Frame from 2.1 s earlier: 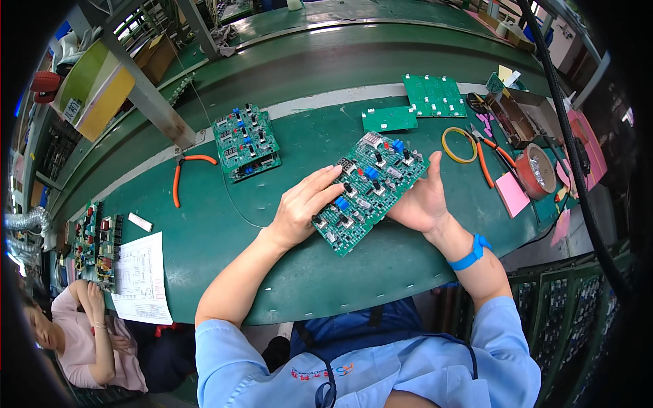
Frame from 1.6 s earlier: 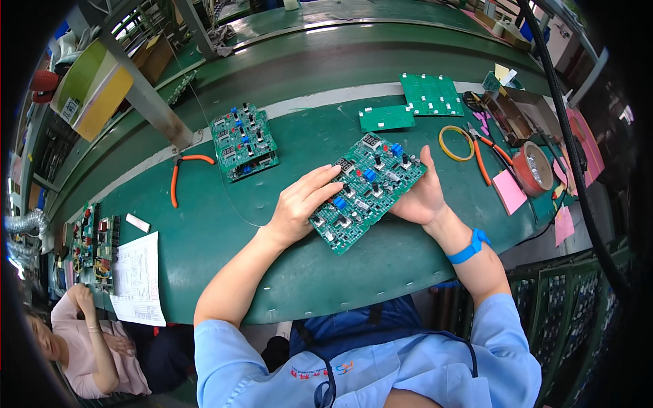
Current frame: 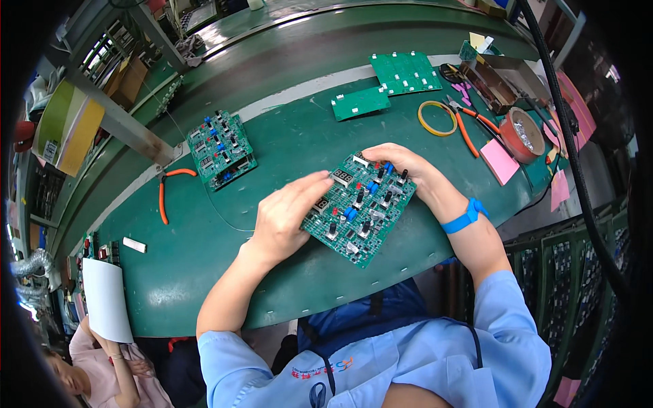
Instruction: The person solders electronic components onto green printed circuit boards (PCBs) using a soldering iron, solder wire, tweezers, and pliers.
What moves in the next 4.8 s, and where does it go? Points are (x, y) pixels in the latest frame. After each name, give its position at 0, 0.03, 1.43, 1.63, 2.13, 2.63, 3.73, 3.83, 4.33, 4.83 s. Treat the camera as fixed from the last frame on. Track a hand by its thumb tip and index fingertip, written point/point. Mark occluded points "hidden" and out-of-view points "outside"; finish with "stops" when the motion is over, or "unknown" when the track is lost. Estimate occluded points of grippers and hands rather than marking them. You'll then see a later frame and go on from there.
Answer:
green circuit board with digit displays: (359, 209) (358, 209) (347, 205) (341, 222) (335, 216) (288, 143) (341, 204) (341, 200) stops
metal tweezers: hidden hidden hidden hidden hidden (403, 162) (446, 170) stops
left hand: (322, 211)/(331, 184) (321, 209)/(328, 180) (316, 198)/(307, 159) (323, 206)/(328, 177) (322, 207)/(318, 181) (297, 173)/(304, 169) (342, 285)/(347, 282) (319, 269)/(320, 266) (292, 207)/(283, 184) (289, 203)/(287, 190)
right hand: (365, 154)/(356, 162) (365, 154)/(356, 162) (363, 152)/(353, 161) (356, 165)/(345, 173) (372, 169)/(372, 156) (410, 166)/(410, 161) (370, 171)/(355, 158) (370, 173)/(355, 156) (364, 170)/(352, 149) (369, 158)/(364, 135)

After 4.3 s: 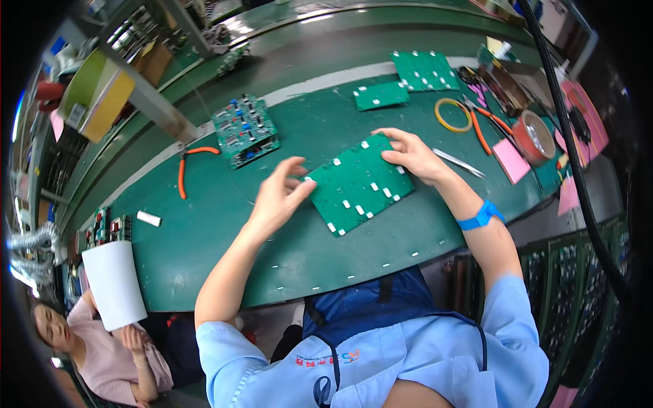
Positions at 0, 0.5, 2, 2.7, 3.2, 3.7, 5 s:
green circuit board with white connectors: (233, 59) (233, 59) (259, 45) (311, 53) (321, 83) (315, 89) (315, 89)
soldering iron: hidden hidden (547, 122) (551, 118) (541, 104) (563, 123) (442, 209)
solder wire: (233, 174) (233, 174) (233, 174) (233, 174) (233, 174) (233, 174) (247, 181)
left hand: (312, 186)/(305, 164) (309, 183)/(307, 172) (249, 58)/(249, 63) (280, 56)/(280, 54) (311, 119)/(309, 107) (275, 197)/(273, 183) (346, 205)/(347, 202)
right hand: (382, 157)/(372, 137) (387, 146)/(384, 125) (562, 131)/(550, 128) (551, 107)/(545, 107) (528, 97)/(528, 98) (550, 112)/(549, 110) (435, 204)/(429, 198)

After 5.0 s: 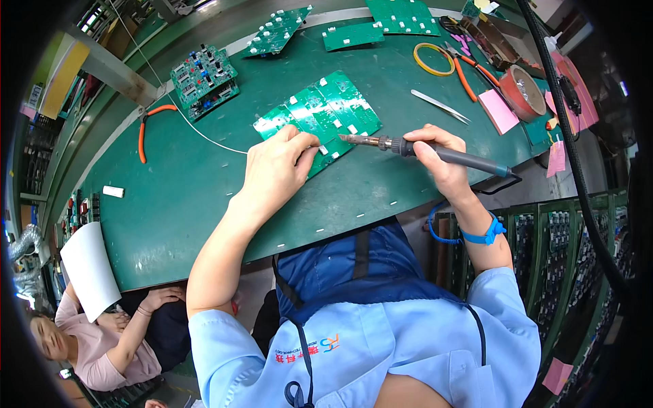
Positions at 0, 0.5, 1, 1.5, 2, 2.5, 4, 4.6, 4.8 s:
soldering iron: (423, 152) (418, 155) (415, 161) (413, 174) (415, 179) (422, 159) (416, 168) (418, 173) (418, 175)
solder wire: (194, 128) (196, 128) (198, 122) (200, 120) (193, 121) (199, 119) (204, 115) (209, 113) (211, 110)
left hand: (311, 150)/(312, 146) (312, 149)/(312, 144) (319, 145)/(315, 141) (321, 148)/(321, 143) (311, 142)/(310, 137) (315, 144)/(318, 139) (320, 146)/(323, 139) (321, 148)/(328, 142) (322, 150)/(329, 143)
right hand: (416, 146)/(408, 140) (407, 153)/(400, 143) (405, 163)/(398, 149) (397, 172)/(392, 156) (400, 178)/(398, 162) (407, 159)/(403, 145) (398, 170)/(393, 151) (399, 175)/(396, 157) (401, 176)/(397, 159)

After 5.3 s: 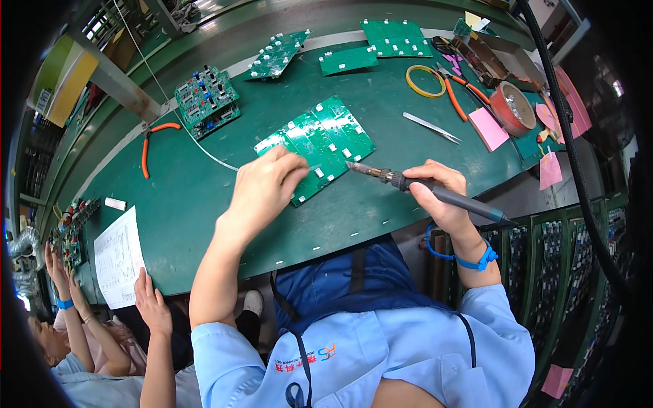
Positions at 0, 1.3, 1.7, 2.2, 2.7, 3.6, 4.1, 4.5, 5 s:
green circuit board with digit displays: (316, 148) (306, 112) (321, 130) (338, 140) (350, 160) (353, 168) (339, 169) (339, 160) (360, 153)
soldering iron: (424, 188) (519, 141) (485, 136) (476, 142) (450, 147) (450, 152) (440, 162) (440, 158) (426, 149)
left hand: (299, 176)/(298, 170) (274, 123)/(276, 110) (270, 113)/(286, 117) (288, 119)/(300, 124) (308, 120)/(321, 132) (313, 139)/(325, 148) (299, 141)/(314, 147) (303, 147)/(316, 144) (320, 172)/(329, 147)
right hand: (413, 189)/(409, 176) (511, 127)/(516, 113) (470, 125)/(471, 109) (463, 137)/(465, 127) (426, 150)/(439, 131) (426, 157)/(440, 136) (408, 191)/(431, 152) (410, 179)/(432, 147) (393, 160)/(417, 133)

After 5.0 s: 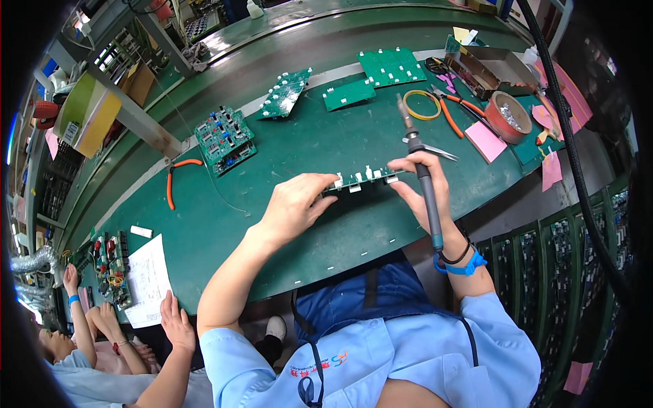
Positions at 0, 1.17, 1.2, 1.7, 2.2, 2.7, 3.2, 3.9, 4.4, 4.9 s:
green circuit board with digit displays: (362, 182) (325, 168) (323, 169) (319, 185) (317, 186) (344, 194) stops
soldering iron: (422, 171) (447, 177) (448, 177) (405, 184) (511, 154) (511, 89) (506, 90) (408, 188) (396, 184) (396, 181)
left hand: (331, 200)/(337, 178) (304, 178)/(309, 166) (300, 171)/(309, 165) (307, 182)/(310, 163) (293, 186)/(300, 178) (316, 190)/(324, 184) (317, 195)/(324, 189) (322, 190)/(332, 186) stops
right hand: (395, 185)/(413, 158) (455, 188)/(438, 162) (459, 186)/(441, 163) (405, 180)/(398, 171) (507, 145)/(507, 136) (495, 81)/(495, 77) (499, 76)/(498, 83) (404, 186)/(399, 176) (389, 181)/(384, 176) (389, 181)/(384, 174)

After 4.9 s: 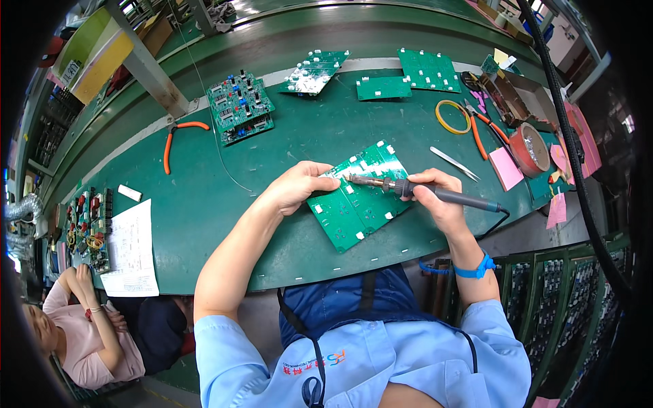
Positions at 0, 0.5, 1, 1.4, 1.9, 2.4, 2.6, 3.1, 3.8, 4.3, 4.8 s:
soldering iron: (420, 191) (421, 190) (423, 198) (423, 201) (422, 202) (421, 195) (420, 192) (422, 198) (422, 197) (423, 197) (430, 199)
right hand: (414, 190)/(409, 181) (414, 188)/(408, 181) (416, 196)/(412, 188) (415, 199)/(412, 190) (415, 202)/(411, 192) (414, 194)/(411, 185) (415, 190)/(410, 182) (416, 195)/(412, 187) (414, 195)/(412, 186) (415, 196)/(413, 187) (421, 196)/(418, 190)

